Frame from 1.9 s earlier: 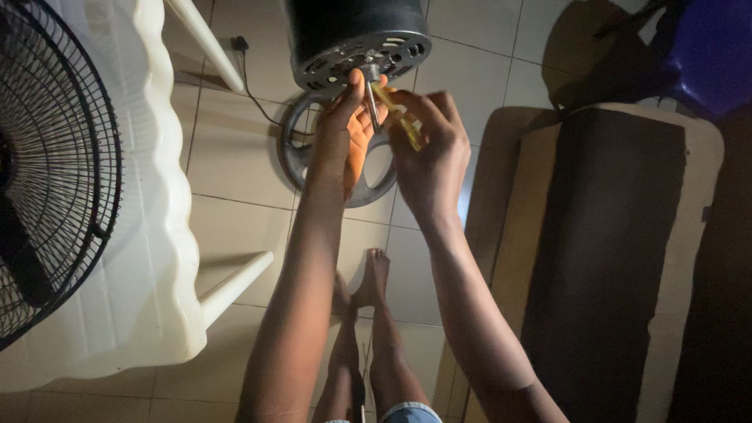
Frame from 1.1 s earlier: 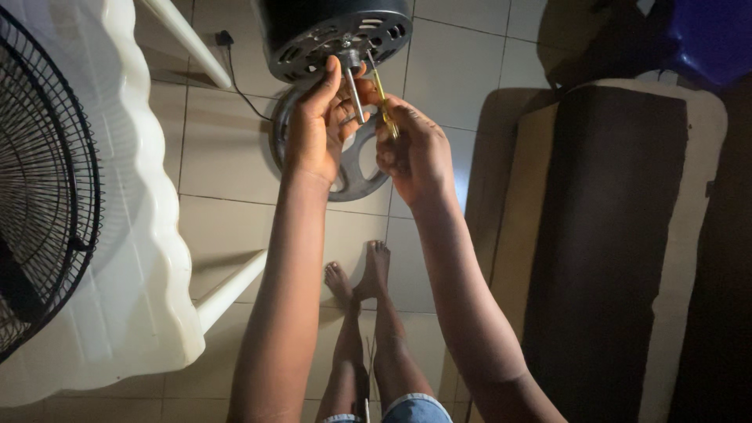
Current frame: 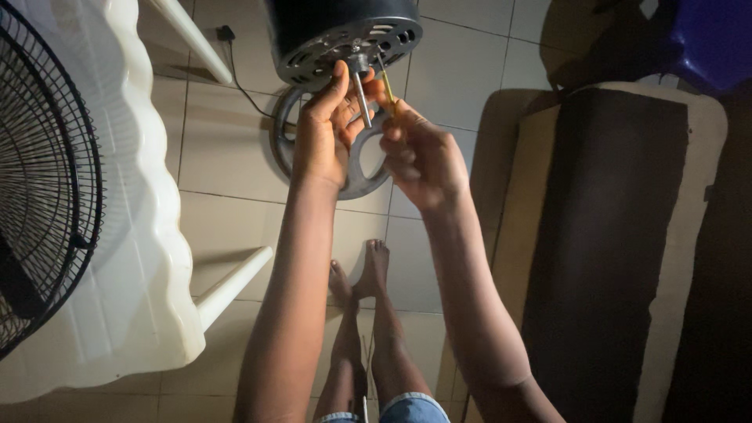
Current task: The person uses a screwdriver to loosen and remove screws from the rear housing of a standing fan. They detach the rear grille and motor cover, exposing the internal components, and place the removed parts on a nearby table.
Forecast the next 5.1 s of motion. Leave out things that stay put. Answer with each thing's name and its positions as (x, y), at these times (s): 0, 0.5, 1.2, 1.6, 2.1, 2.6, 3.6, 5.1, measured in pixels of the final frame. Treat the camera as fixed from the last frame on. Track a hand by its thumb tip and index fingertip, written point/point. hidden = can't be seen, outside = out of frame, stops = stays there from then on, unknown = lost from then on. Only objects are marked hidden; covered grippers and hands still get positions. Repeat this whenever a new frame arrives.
left hand: (336, 69)/(367, 76) (337, 70)/(366, 75) (336, 68)/(365, 74) (334, 67)/(362, 73) (334, 67)/(365, 75) (329, 65)/(361, 72) (326, 64)/(336, 97) (334, 62)/(368, 70)
right hand: (410, 113)/(386, 101) (398, 109)/(403, 86) (407, 100)/(385, 104) (401, 105)/(388, 99) (406, 101)/(397, 92) (410, 103)/(392, 98) (395, 106)/(399, 89) (385, 106)/(389, 92)

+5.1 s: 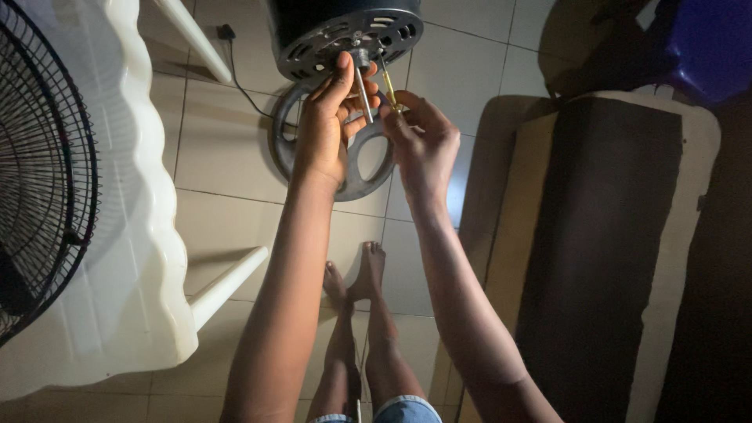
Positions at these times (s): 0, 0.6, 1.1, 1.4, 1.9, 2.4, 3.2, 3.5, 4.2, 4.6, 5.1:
yellow screwdriver: (392, 98) (393, 103) (395, 92) (404, 102) (421, 95) (417, 60) (370, 88) (380, 89) (432, 94) (403, 58) (396, 53)
left hand: (342, 61)/(374, 71) (342, 61)/(371, 73) (344, 59)/(374, 72) (344, 60)/(374, 72) (341, 64)/(372, 72) (341, 69)/(366, 73) (342, 64)/(365, 71) (344, 65)/(366, 74) (349, 67)/(369, 79) (353, 76)/(366, 74) (345, 71)/(362, 68)
right hand: (390, 107)/(394, 94) (408, 102)/(384, 105) (401, 108)/(394, 99) (401, 110)/(405, 89) (408, 106)/(405, 103) (389, 56)/(386, 56) (386, 103)/(361, 93) (379, 108)/(384, 87) (394, 95)/(395, 77) (367, 55)/(376, 52) (367, 55)/(378, 45)

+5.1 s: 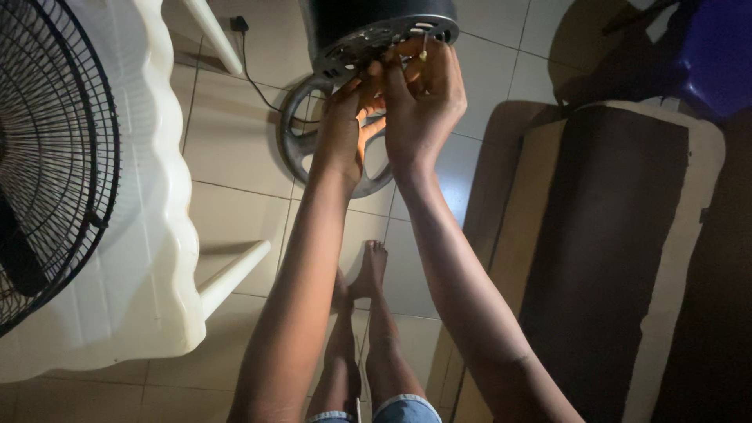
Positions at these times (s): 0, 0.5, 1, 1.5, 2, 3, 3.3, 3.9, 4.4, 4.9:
yellow screwdriver: (423, 54) (429, 59) (432, 63) (436, 57) (436, 55) (434, 56) (435, 54) (434, 54) (437, 59) (443, 71)
left hand: (367, 69)/(383, 67) (371, 73)/(388, 74) (371, 76)/(389, 77) (373, 77)/(387, 73) (373, 74)/(388, 74) (370, 72)/(387, 70) (372, 72)/(386, 69) (373, 71)/(390, 74) (373, 73)/(388, 71) (371, 75)/(389, 82)
right hand: (393, 55)/(405, 45) (391, 58)/(405, 55) (393, 56)/(399, 61) (396, 61)/(409, 55) (392, 54)/(406, 58) (390, 62)/(402, 62) (393, 58)/(405, 53) (392, 51)/(398, 63) (391, 54)/(404, 60) (400, 74)/(405, 75)

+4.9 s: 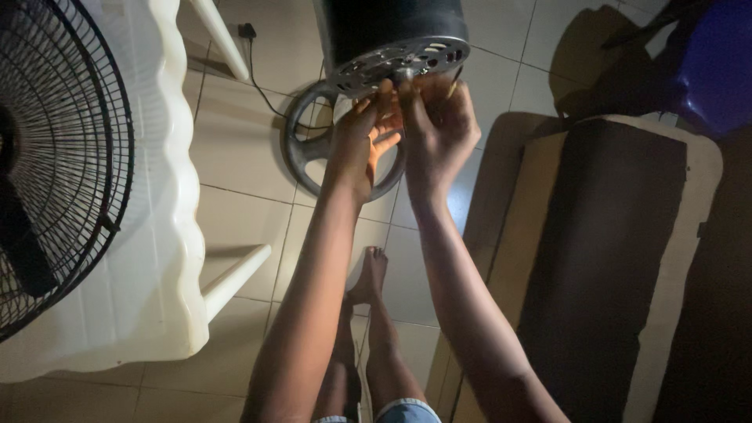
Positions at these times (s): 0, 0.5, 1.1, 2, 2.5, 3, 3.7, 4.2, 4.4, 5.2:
yellow screwdriver: (452, 88) (457, 108) (451, 85) (450, 92) (452, 91) (450, 86) (451, 90) stops
small metal screw: (409, 78) (424, 88) (414, 65) (417, 70) stops
left hand: (382, 90)/(398, 96) (370, 127)/(397, 129) (370, 83)/(378, 95) (379, 85)/(385, 95) (376, 84)/(386, 90) (381, 86)/(388, 94) (378, 87)/(384, 93) stops
right hand: (410, 89)/(416, 90) (430, 100)/(424, 98) (420, 72)/(418, 76) (422, 79)/(420, 81) (421, 78)/(419, 82) (422, 74)/(427, 78) (425, 78)/(424, 83) stops

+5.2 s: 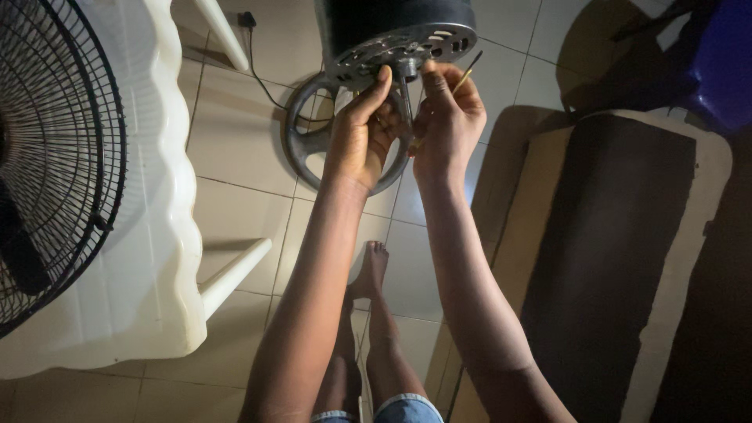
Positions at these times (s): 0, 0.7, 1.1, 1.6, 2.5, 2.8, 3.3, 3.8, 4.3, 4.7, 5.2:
yellow screwdriver: (461, 82) (452, 82) (460, 87) (434, 139) (410, 94) (404, 92) stops
left hand: (383, 75)/(386, 84) (381, 77)/(384, 84) (382, 77)/(386, 88) (366, 118)/(392, 111) (361, 105)/(372, 95) (371, 77)/(364, 68) (370, 65)/(374, 62) (373, 64)/(374, 63) (371, 68)/(370, 62) (372, 68)/(370, 59) (375, 71)/(381, 70)
right hand: (434, 69)/(431, 75) (431, 70)/(423, 76) (440, 75)/(439, 80) (407, 141)/(407, 135) (417, 105)/(393, 102) (415, 104)/(382, 100) (421, 101)/(381, 94) (421, 97)/(381, 93) (401, 97)/(413, 76) (403, 104)/(410, 90) (405, 103)/(409, 87)

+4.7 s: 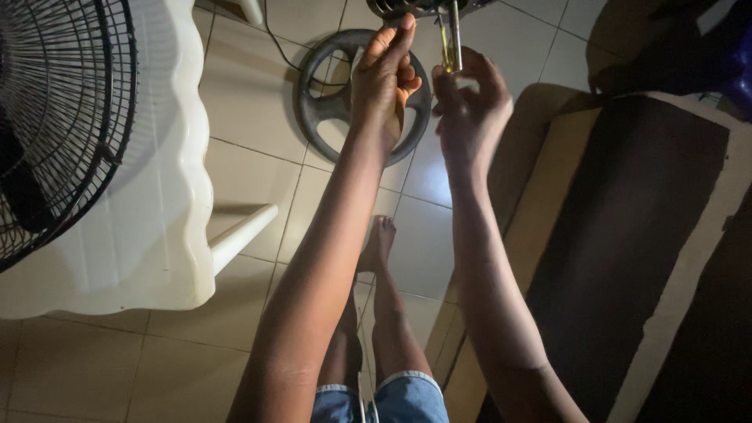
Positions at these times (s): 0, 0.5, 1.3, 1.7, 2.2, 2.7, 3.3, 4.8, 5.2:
yellow screwdriver: (447, 56) (446, 56) (456, 66) (448, 73) (437, 75) (433, 79) (428, 75) stops
left hand: (412, 30)/(408, 22) (415, 34)/(419, 35) (411, 37)/(428, 39) (407, 39)/(424, 43) (420, 22)/(436, 25) (406, 29)/(399, 45) (402, 19)/(388, 10) (401, 30)/(389, 18) (400, 28)/(391, 18)
right hand: (443, 72)/(452, 58) (443, 72)/(449, 56) (453, 68)/(470, 56) (467, 74)/(443, 78) (475, 74)/(450, 83) (450, 81)/(416, 82) (449, 75)/(409, 76) (444, 83)/(426, 77) (446, 77)/(412, 71)

